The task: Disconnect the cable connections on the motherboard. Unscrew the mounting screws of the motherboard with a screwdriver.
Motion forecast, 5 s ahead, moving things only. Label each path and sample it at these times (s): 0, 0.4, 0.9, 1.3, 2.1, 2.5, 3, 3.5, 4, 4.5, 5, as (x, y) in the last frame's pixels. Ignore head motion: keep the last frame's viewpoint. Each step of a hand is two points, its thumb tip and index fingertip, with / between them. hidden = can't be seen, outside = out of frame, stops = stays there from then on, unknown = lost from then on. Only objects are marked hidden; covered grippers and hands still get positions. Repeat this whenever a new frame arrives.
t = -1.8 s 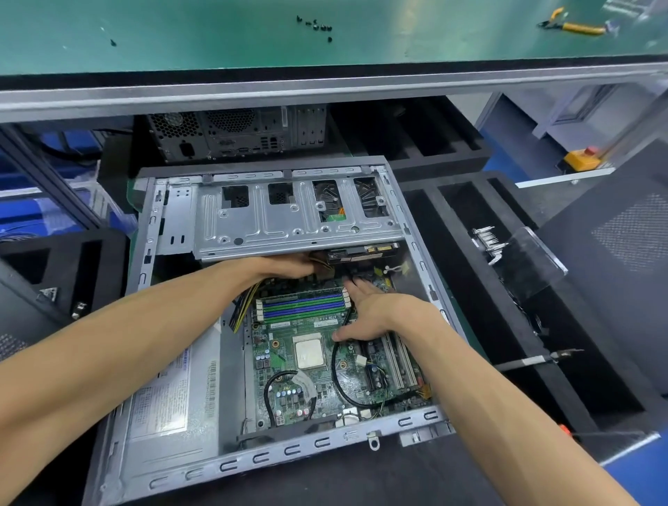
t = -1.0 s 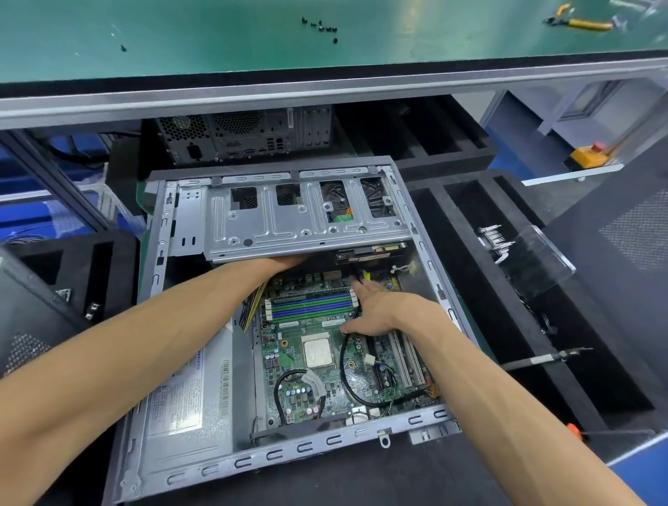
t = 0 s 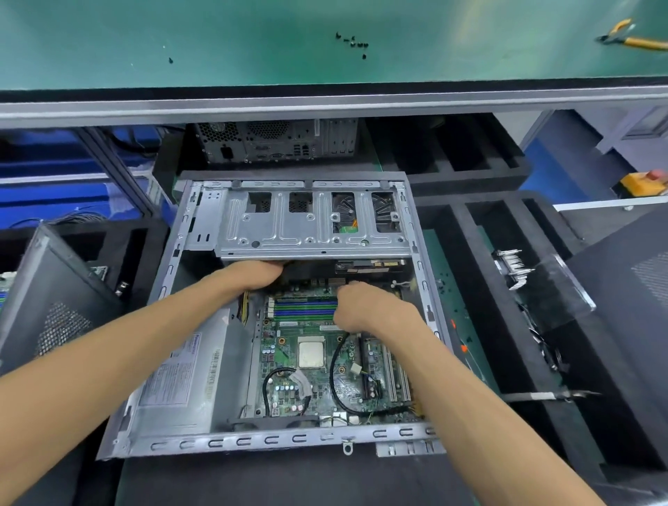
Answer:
long screwdriver with orange and black handle: (468, 355) (468, 355) (468, 355) (468, 355) (468, 355) (471, 379) (618, 224) (455, 128) (375, 111) (321, 104) (254, 164)
bundle of multicolored power wires: (245, 304) (243, 308) (260, 296) (275, 286) stops
left hand: (281, 263)/(282, 264) (265, 273)/(269, 273) (297, 309)/(303, 284) (287, 377)/(295, 381) (507, 328)/(529, 320) (489, 367)/(493, 375) (508, 296)/(528, 304) (358, 311)/(363, 314) (305, 311)/(270, 267) (306, 324)/(283, 282) (304, 327)/(283, 284)
right hand: (346, 309)/(343, 306) (357, 309)/(345, 295) (368, 308)/(369, 315) (345, 390)/(365, 380) (540, 317)/(520, 322) (502, 420)/(501, 417) (597, 321)/(590, 330) (432, 143)/(424, 152) (397, 49)/(372, 128) (312, 50)/(296, 120) (219, 102)/(206, 145)

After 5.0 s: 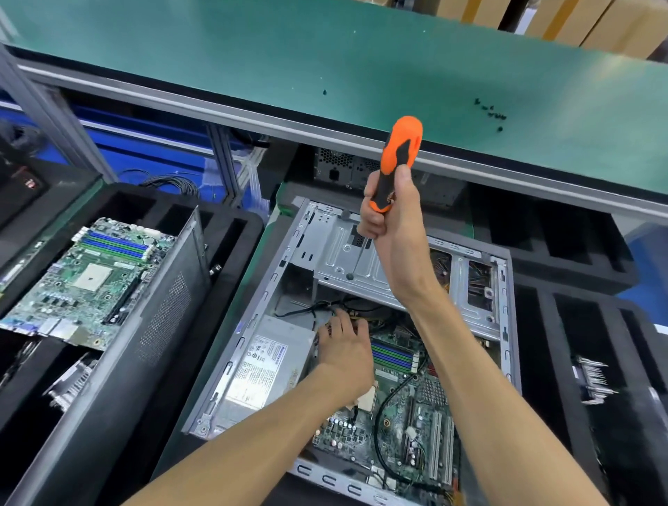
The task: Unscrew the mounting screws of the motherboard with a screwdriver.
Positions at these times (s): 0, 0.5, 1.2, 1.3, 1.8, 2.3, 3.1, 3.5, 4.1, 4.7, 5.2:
long screwdriver with orange and black handle: (378, 209) (372, 226) (368, 227) (367, 229) (369, 231) (369, 233) (366, 228) (365, 230) (366, 225) (355, 230) (364, 227)
left hand: (363, 366)/(354, 316) (365, 366)/(353, 318) (366, 369)/(354, 317) (366, 369)/(354, 318) (361, 372)/(354, 320) (362, 372)/(354, 319) (363, 156)/(366, 158) (406, 194)/(405, 186) (397, 192)/(407, 176) (402, 191)/(378, 185) (420, 193)/(406, 183)
right hand: (394, 167)/(365, 196) (392, 183)/(363, 218) (384, 184)/(359, 222) (381, 188)/(359, 226) (385, 189)/(359, 227) (384, 193)/(355, 227) (359, 219)/(377, 227) (356, 245)/(346, 244) (357, 247)/(350, 261) (348, 257)/(344, 268) (352, 255)/(370, 274)

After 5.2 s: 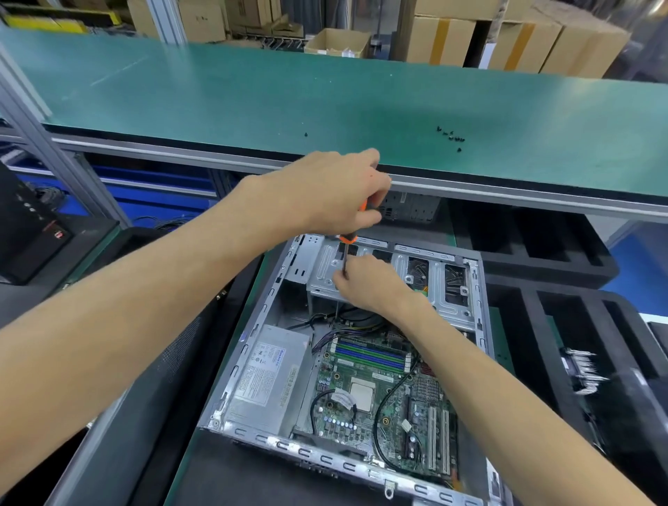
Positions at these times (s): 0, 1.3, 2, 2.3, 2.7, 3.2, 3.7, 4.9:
long screwdriver with orange and black handle: (347, 242) (348, 249) (362, 239) (413, 197) (459, 221) (495, 280) (490, 274) outside
left hand: (378, 207)/(368, 200) (366, 216)/(370, 213) (377, 140)/(375, 167) (323, 288)/(321, 306) (337, 335)/(340, 324) (338, 320)/(330, 323) (333, 319)/(331, 319) (552, 403)/(567, 413)
right hand: (338, 268)/(354, 282) (334, 267)/(353, 292) (339, 252)/(345, 274) (376, 213)/(372, 245) (421, 241)/(414, 284) (452, 285)/(438, 316) (449, 286)/(436, 315) outside

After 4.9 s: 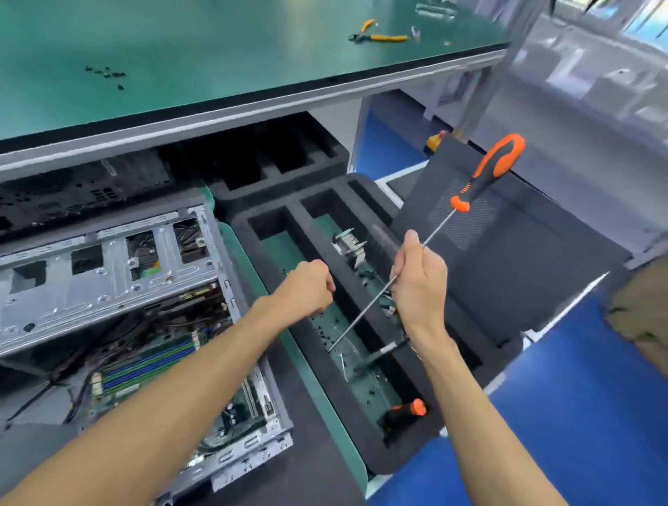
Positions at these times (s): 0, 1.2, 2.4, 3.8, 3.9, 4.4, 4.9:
long screwdriver with orange and black handle: (450, 214) (215, 244) (217, 254) (148, 287) (150, 289) (136, 284) (139, 282)
black cable with orange connector: hidden (189, 430) (124, 463) outside stops
left hand: (317, 293)/(332, 293) (203, 372)/(188, 377) (159, 374)/(158, 367) (95, 269)/(99, 191) (104, 274)/(100, 209) (92, 244)/(120, 241) (119, 260)/(133, 238)
right hand: (413, 233)/(401, 278) (186, 269)/(197, 303) (187, 279)/(195, 308) (160, 311)/(184, 320) (158, 313)/(184, 318) (151, 305)/(192, 313) (159, 304)/(192, 317)

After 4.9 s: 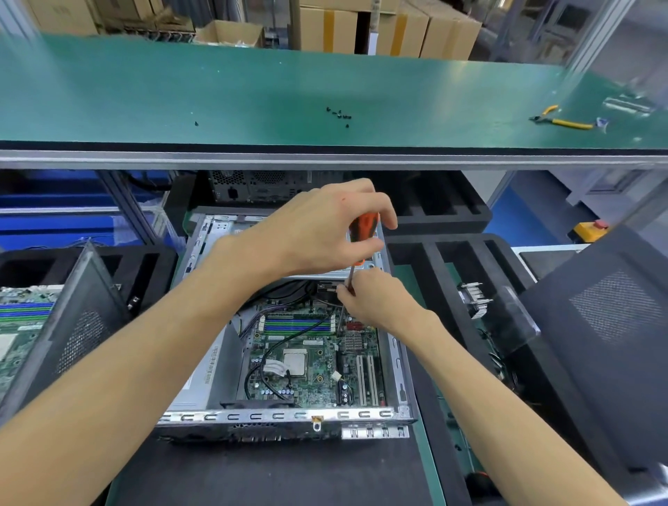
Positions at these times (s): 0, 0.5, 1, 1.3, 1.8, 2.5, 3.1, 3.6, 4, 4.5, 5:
long screwdriver with orange and black handle: (356, 259) (353, 259) (348, 267) (358, 261) (361, 255) (422, 214) (560, 254) (575, 250) (483, 221) (394, 262) (392, 262)
left hand: (380, 238)/(393, 228) (375, 230)/(387, 224) (382, 233)/(385, 224) (336, 172)/(346, 192) (301, 292)/(308, 310) (324, 299)/(332, 326) (449, 295)/(453, 305) (446, 272)/(462, 292) (339, 271)/(347, 287) (343, 339)/(358, 327) (367, 332)/(374, 331)
right hand: (340, 281)/(363, 299) (340, 291)/(360, 301) (332, 294)/(340, 299) (340, 293)/(343, 297) (345, 287)/(345, 294) (367, 256)/(360, 268) (525, 277)/(515, 299) (520, 269)/(503, 291) (419, 249)/(408, 268) (375, 282)/(385, 303) (374, 283)/(382, 301)

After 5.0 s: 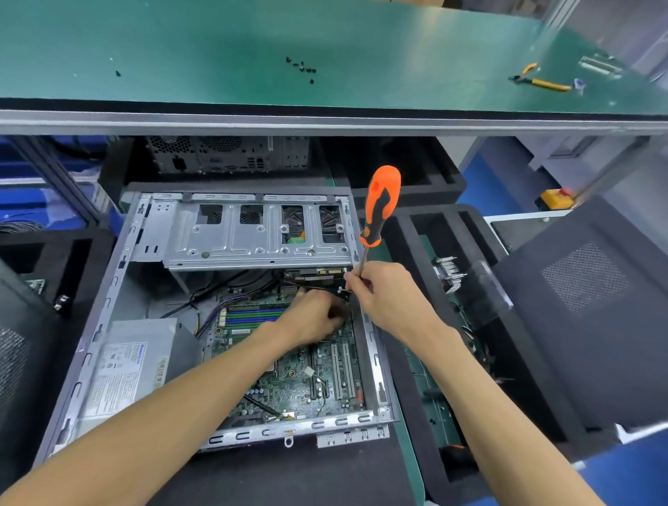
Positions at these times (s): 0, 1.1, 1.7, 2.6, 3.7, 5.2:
left hand: (342, 319)/(348, 317) (346, 319)/(337, 319) (328, 246)/(344, 254) (332, 329)/(331, 327) (342, 319)/(336, 317) (413, 212)/(395, 200)
right hand: (348, 270)/(357, 289) (346, 262)/(358, 266) (355, 261)/(346, 255) (354, 275)/(356, 292) (353, 274)/(357, 289) (342, 278)/(364, 293)

